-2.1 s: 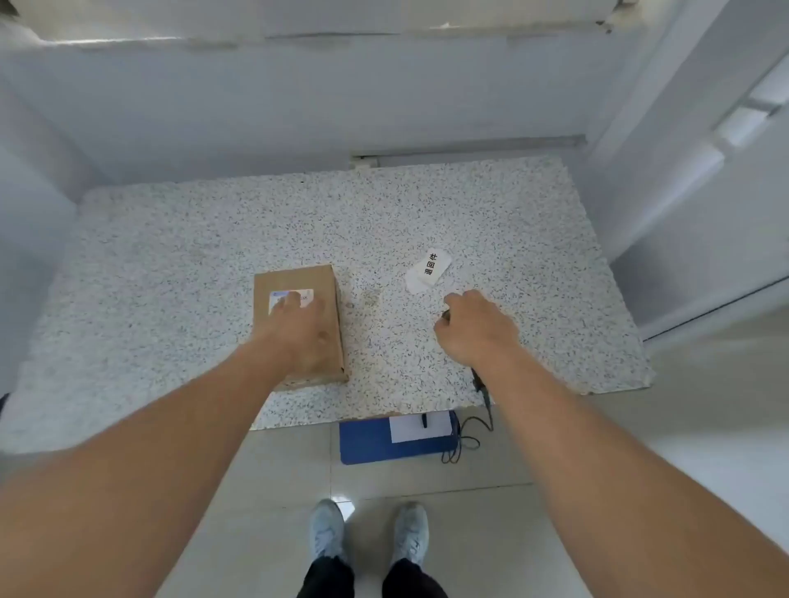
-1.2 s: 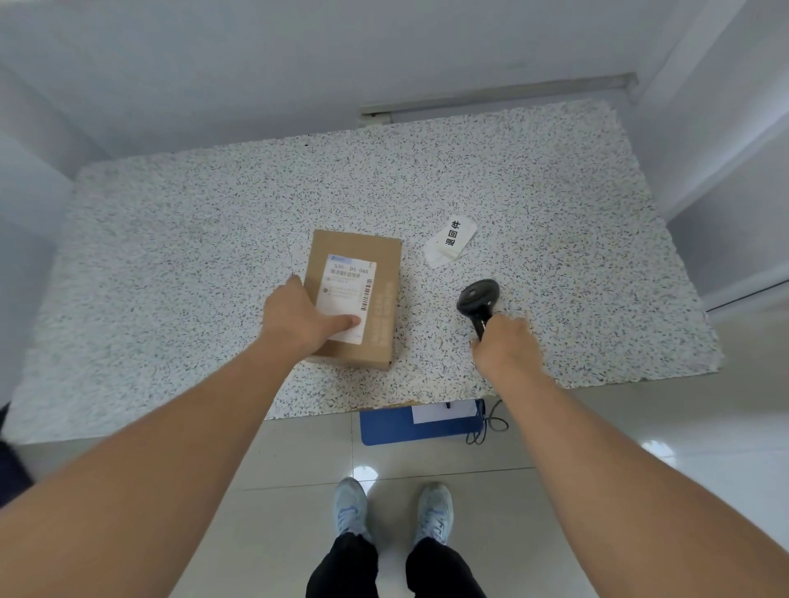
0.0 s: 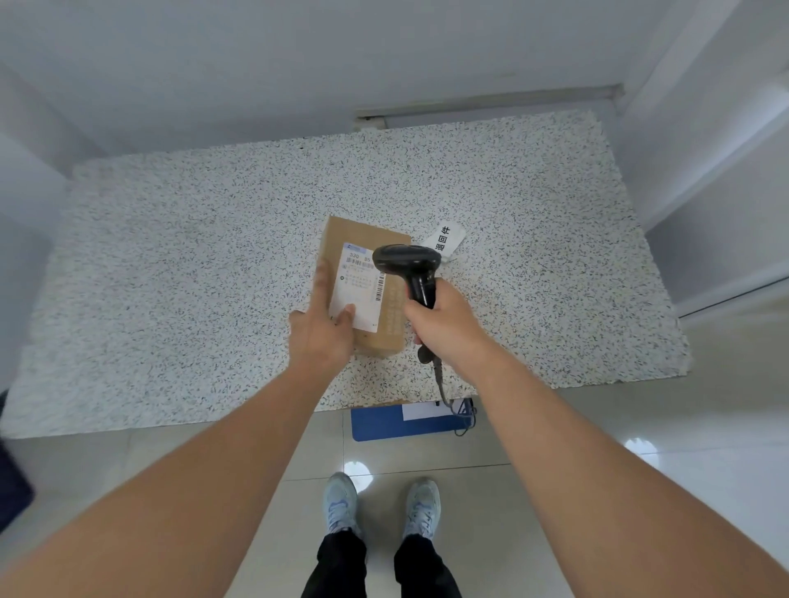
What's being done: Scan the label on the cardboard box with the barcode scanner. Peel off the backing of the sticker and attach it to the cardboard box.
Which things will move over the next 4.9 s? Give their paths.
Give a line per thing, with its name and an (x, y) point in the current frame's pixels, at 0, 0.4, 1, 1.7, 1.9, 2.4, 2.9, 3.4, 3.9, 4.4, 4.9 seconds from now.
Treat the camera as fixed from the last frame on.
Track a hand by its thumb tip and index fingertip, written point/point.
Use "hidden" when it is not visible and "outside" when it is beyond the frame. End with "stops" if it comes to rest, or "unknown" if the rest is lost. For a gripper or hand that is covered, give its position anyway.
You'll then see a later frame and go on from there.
cardboard box: (364, 285) (364, 283) (360, 282) (348, 292) (349, 292) (349, 299) stops
black barcode scanner: (419, 286) (419, 288) (436, 280) (472, 311) (478, 311) (482, 311) (481, 320) stops
white sticker with black characters: (445, 239) (445, 239) (445, 239) (445, 239) (445, 239) (445, 239) (445, 239) (443, 237) (440, 236) (451, 178) (472, 93)
left hand: (348, 301)/(318, 254) (339, 298)/(322, 253) (335, 302)/(313, 257) (326, 313)/(305, 275) (331, 313)/(310, 277) (374, 295)/(362, 261) (402, 244)/(398, 222) (412, 233)/(409, 219) (414, 221)/(410, 219) (453, 165)/(449, 177) (454, 105)/(452, 119)
right hand: (406, 297)/(406, 305) (402, 308)/(402, 309) (423, 306)/(427, 297) (460, 326)/(474, 317) (454, 325)/(468, 321) (456, 328)/(478, 322) (466, 247)/(458, 241) (453, 254)/(447, 247) (449, 218)/(446, 228) (457, 180)/(457, 170) (460, 140)/(467, 102)

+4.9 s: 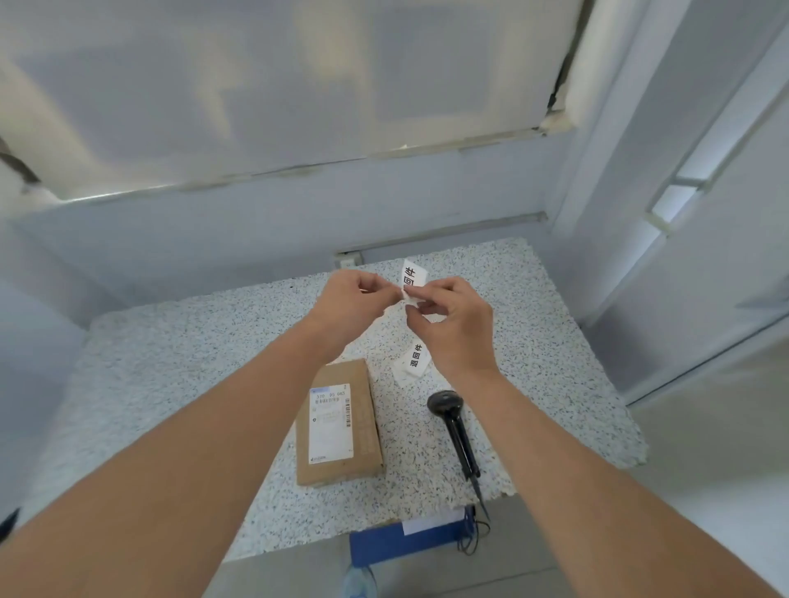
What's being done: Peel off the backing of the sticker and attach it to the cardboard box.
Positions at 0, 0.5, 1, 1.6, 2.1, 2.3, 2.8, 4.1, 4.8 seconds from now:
white sticker with black characters: (413, 279) (406, 258) (398, 260) (397, 268) (379, 272) (375, 272) (380, 306) (313, 392) (263, 436)
left hand: (401, 291)/(401, 298) (375, 271)/(381, 278) (368, 283)/(371, 287) (364, 282)/(371, 287) (362, 285)/(368, 289) (368, 286)/(372, 287) (368, 312)/(372, 313) (303, 394)/(304, 401) (249, 429)/(257, 437)
right hand: (409, 310)/(410, 287) (398, 274)/(406, 245) (390, 273)/(398, 251) (384, 282)/(391, 266) (369, 296)/(377, 279) (376, 291)/(381, 279) (379, 312)/(381, 307) (314, 397)/(324, 394) (265, 438)/(275, 436)

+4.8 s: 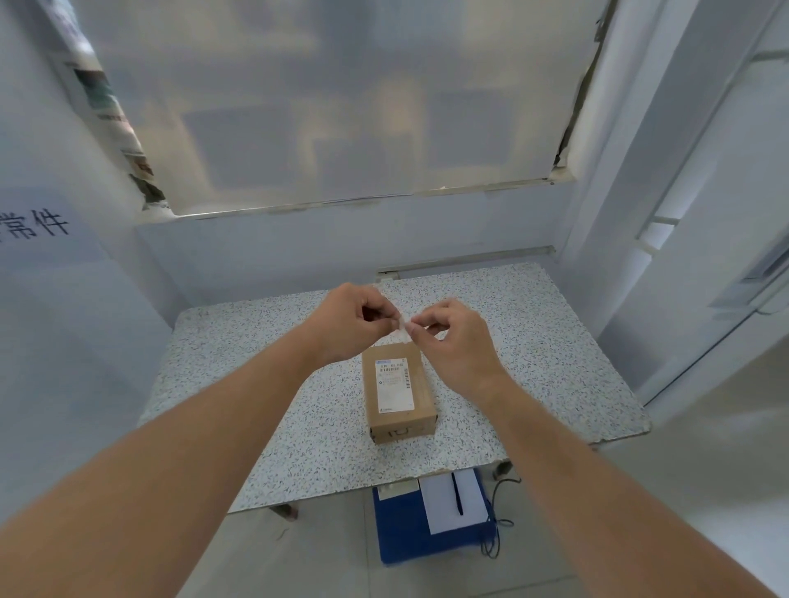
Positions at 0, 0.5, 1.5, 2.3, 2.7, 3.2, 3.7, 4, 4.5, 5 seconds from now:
white sticker with black characters: (404, 324) (397, 339) (401, 375) (405, 363) (400, 368) (398, 359) (390, 349) stops
translucent sticker backing paper: hidden (359, 349) hidden (357, 430) stops
left hand: (396, 320)/(400, 325) (338, 348)/(331, 361) (342, 395)/(336, 401) (400, 364)/(397, 373) (385, 374)/(379, 379) (384, 358)/(380, 364) (376, 347)/(374, 351) stops
right hand: (407, 324)/(410, 326) (420, 336)/(416, 345) (408, 373)/(410, 378) (405, 371)/(411, 377) (414, 365)/(417, 359) (414, 354)/(414, 356) (406, 343)/(405, 343) stops

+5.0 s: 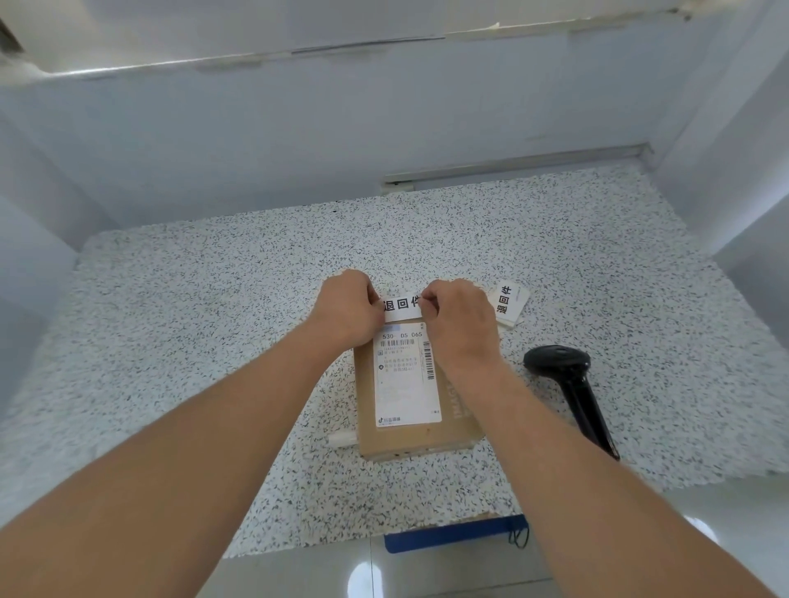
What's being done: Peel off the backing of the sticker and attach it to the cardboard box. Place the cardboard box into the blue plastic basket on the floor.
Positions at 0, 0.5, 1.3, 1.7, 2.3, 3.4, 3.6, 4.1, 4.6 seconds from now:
cardboard box: (414, 375) (414, 375) (414, 375) (414, 375) (410, 374) (411, 344) (398, 308) hidden hidden
white sticker with black characters: (402, 306) (404, 305) (403, 306) (403, 306) (404, 309) (407, 276) (395, 209) hidden hidden
left hand: (378, 300)/(378, 309) (380, 300)/(378, 311) (364, 290)/(349, 299) (386, 308)/(347, 306) (387, 363)/(374, 322) (402, 409)/(378, 340) (385, 385)/(364, 295) unknown
right hand: (429, 294)/(427, 300) (426, 296)/(440, 289) (438, 283)/(451, 291) (418, 306)/(446, 297) (436, 347)/(436, 334) (427, 400)/(451, 337) (408, 381)/(452, 296) unknown

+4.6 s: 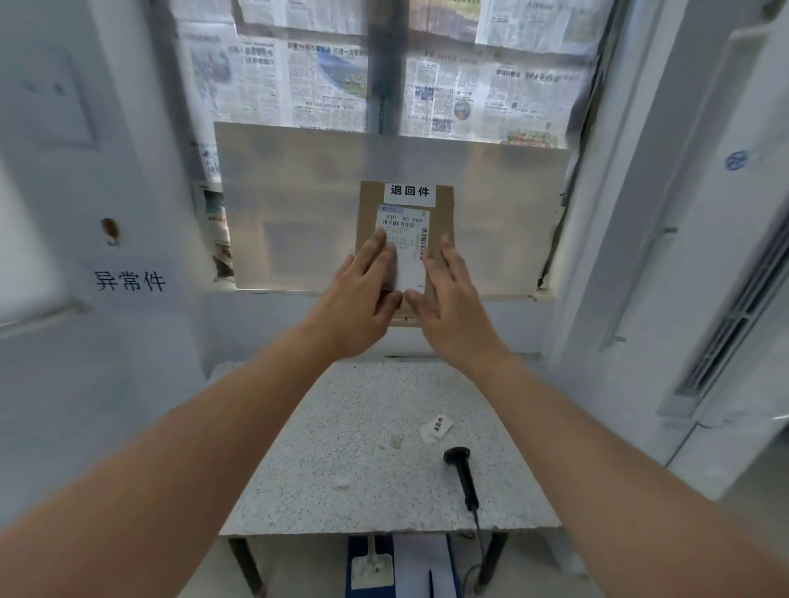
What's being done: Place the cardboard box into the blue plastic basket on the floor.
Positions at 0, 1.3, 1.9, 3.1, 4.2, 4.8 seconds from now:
cardboard box: (404, 252) outside outside outside outside outside
white sticker with black characters: (409, 194) outside outside outside outside outside
left hand: (400, 292)/(387, 241) outside outside outside outside outside
right hand: (409, 288)/(430, 248) outside outside outside outside outside

